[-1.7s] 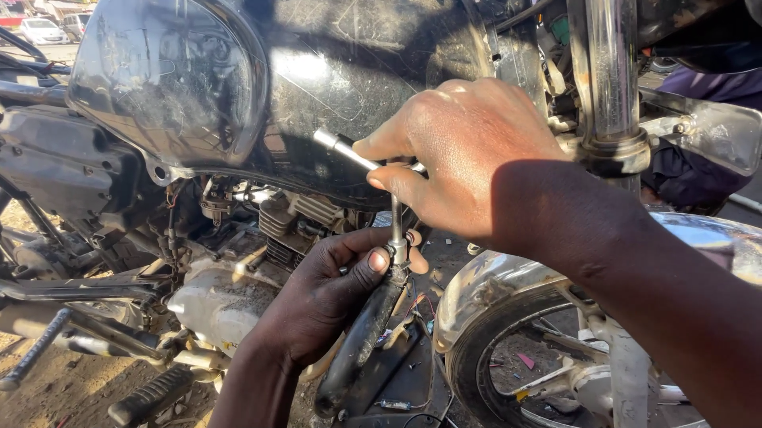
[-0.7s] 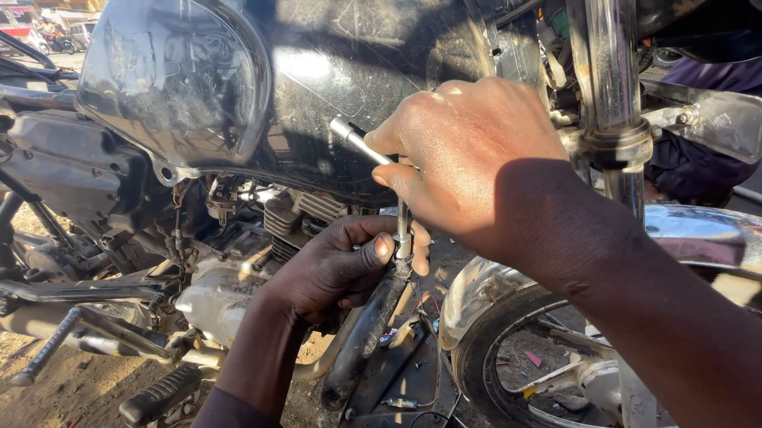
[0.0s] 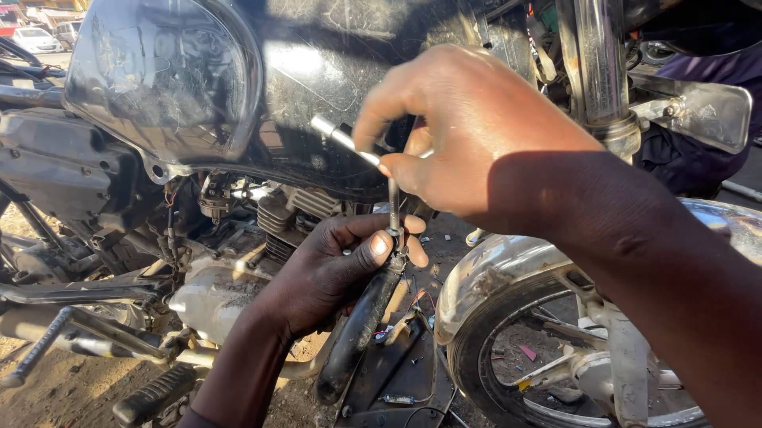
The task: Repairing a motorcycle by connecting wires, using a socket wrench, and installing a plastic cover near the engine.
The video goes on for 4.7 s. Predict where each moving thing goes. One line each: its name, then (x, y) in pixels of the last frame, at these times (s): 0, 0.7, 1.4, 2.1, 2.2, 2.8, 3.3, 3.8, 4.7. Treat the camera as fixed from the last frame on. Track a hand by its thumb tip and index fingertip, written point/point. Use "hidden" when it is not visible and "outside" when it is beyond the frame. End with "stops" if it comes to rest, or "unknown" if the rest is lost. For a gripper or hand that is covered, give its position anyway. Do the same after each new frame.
left hand: (389, 240)/(427, 236) (395, 243)/(413, 262) (386, 246)/(423, 258) (385, 249)/(429, 231) (387, 249)/(428, 238) (386, 253)/(430, 240) (389, 247)/(429, 256) (417, 269)/(425, 232) (420, 268)/(426, 239)
right hand: (388, 163)/(364, 154) (381, 175)/(349, 172) (425, 220)/(370, 193) (364, 172)/(394, 169) (362, 174)/(395, 163) (364, 146)/(408, 158) (363, 180)/(383, 182) (354, 179)/(380, 171) (343, 159)/(362, 139)

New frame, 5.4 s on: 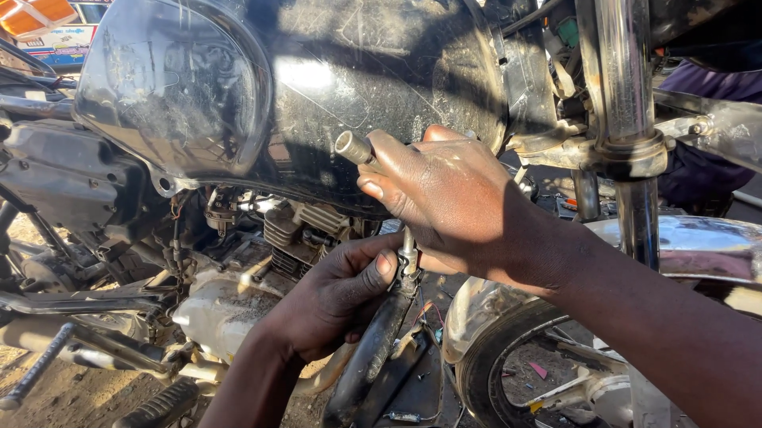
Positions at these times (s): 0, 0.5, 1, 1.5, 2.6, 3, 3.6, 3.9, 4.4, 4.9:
Y-shaped metal socket wrench: (407, 176) (401, 181) (393, 177) (401, 175) (403, 180) (408, 173) (404, 180) (401, 181) (402, 183) (396, 186)
left hand: (394, 268)/(440, 257) (392, 264)/(428, 282) (392, 267)/(428, 269) (397, 269)/(440, 262) (397, 274)/(432, 275) (395, 277)/(432, 273) (392, 272)/(429, 291) (398, 272)/(437, 284) (396, 277)/(437, 266) (398, 274)/(434, 285)
right hand: (362, 187)/(390, 181) (360, 175)/(391, 172) (369, 177)/(374, 160) (461, 204)/(418, 200) (368, 175)/(399, 168) (448, 179)/(423, 169) (361, 193)/(386, 172) (361, 184)/(379, 163) (368, 170)/(404, 161) (362, 195)/(384, 187)

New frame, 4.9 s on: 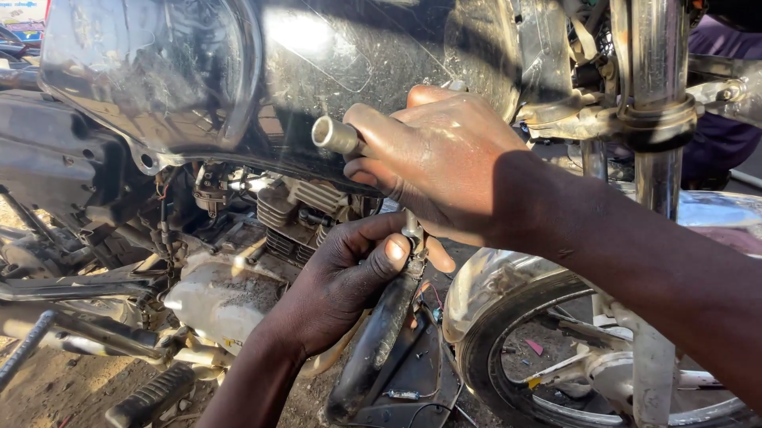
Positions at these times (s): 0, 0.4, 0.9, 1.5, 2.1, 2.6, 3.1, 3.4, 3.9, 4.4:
Y-shaped metal socket wrench: (402, 155) (406, 155) (402, 151) (411, 149) (404, 151) (510, 259) (480, 264) (466, 296) (465, 301) (476, 305)
small silver bolt: hidden hidden hidden hidden hidden (428, 233) (428, 233) (407, 241) (374, 254) (344, 265)
left hand: (409, 247)/(445, 260) (399, 247)/(435, 270) (403, 245)/(428, 272) (410, 248)/(433, 269) (408, 248)/(439, 257) (405, 245)/(441, 213) (415, 239)/(444, 230) (422, 238)/(457, 232) (424, 235)/(455, 244) (415, 241)/(400, 255)
right hand: (364, 165)/(389, 155) (368, 149)/(400, 137) (371, 141)/(399, 132) (422, 156)/(393, 87) (407, 145)/(368, 111) (465, 224)/(451, 242) (433, 219)/(435, 208) (429, 210)/(429, 261) (425, 210)/(427, 263) (426, 215)/(450, 268)

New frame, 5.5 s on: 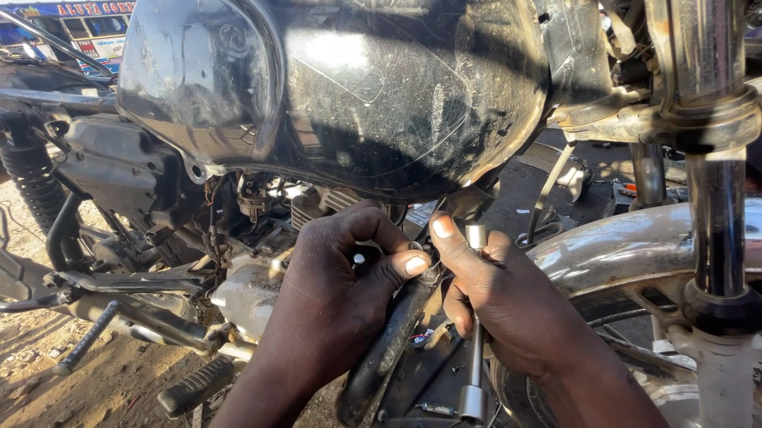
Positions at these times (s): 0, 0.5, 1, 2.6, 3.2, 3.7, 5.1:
Y-shaped metal socket wrench: (477, 319) (485, 326) (499, 327) hidden hidden hidden hidden
black finned LED lamp with cable: hidden hidden hidden hidden (457, 386) (470, 263) (445, 253)
small silver bolt: (358, 258) (352, 260) (356, 261) hidden (387, 253) (367, 218) (396, 243)
left hand: (417, 258)/(400, 275) (427, 265)/(408, 269) (432, 264)/(411, 262) (438, 300)/(450, 320) (397, 251)/(425, 257) (366, 226)/(386, 207) (382, 245)/(387, 258)
right hand: (433, 216)/(443, 289) (440, 226)/(486, 291) (452, 245)/(438, 240) unknown

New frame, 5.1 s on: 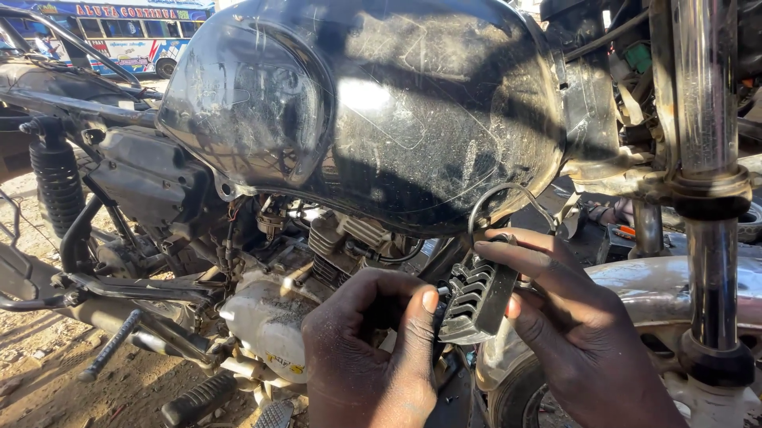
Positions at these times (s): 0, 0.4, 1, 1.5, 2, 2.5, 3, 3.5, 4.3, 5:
small silver bolt: (442, 291) (439, 289) (434, 304) (430, 319) (423, 316) (429, 310) (437, 293) (442, 305) (433, 295) (435, 291)
left hand: (425, 289)/(429, 303) (433, 298)/(432, 301) (436, 317)/(443, 312) (415, 314)/(427, 317) (419, 310)/(427, 316) (428, 314)/(432, 304) (419, 306)/(429, 296) (420, 313)/(433, 308) (422, 305)/(429, 294) (429, 302)/(431, 291)
right hand: (506, 296)/(478, 246) (507, 295)/(482, 244) (506, 292)/(478, 247) (504, 295)/(475, 250) (505, 289)/(472, 245) (499, 296)/(489, 256) (445, 350)/(483, 253) (449, 357)/(488, 255) (445, 354)/(491, 248) (455, 345)/(488, 248)

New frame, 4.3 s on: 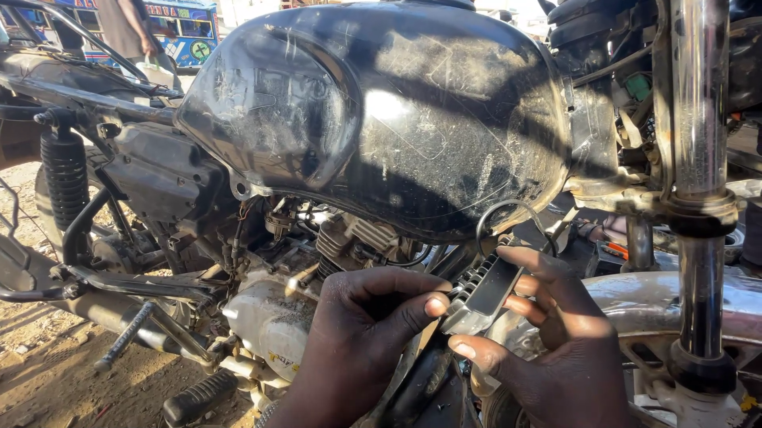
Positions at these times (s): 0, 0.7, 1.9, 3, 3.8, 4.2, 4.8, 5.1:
black finned LED lamp with cable: (481, 294) (483, 291) (486, 284) (497, 288) (493, 289) (481, 299) (467, 282) (484, 290)
small silver bolt: (454, 292) (455, 290) hidden hidden (461, 277) (457, 280) (449, 271) (444, 271)
left hand: (445, 301)/(449, 292) (450, 299)/(450, 290) (464, 298)/(482, 272) (472, 308)/(487, 286) (453, 286)/(468, 276) (441, 289)/(468, 277) (437, 287)/(451, 259) (435, 284)/(450, 274)
right hand: (459, 349)/(504, 253) (469, 342)/(501, 253) (474, 335)/(495, 245) (443, 300)/(475, 267) (452, 306)/(464, 265) (440, 320)/(456, 270) (416, 293)/(459, 253) (438, 300)/(476, 258)

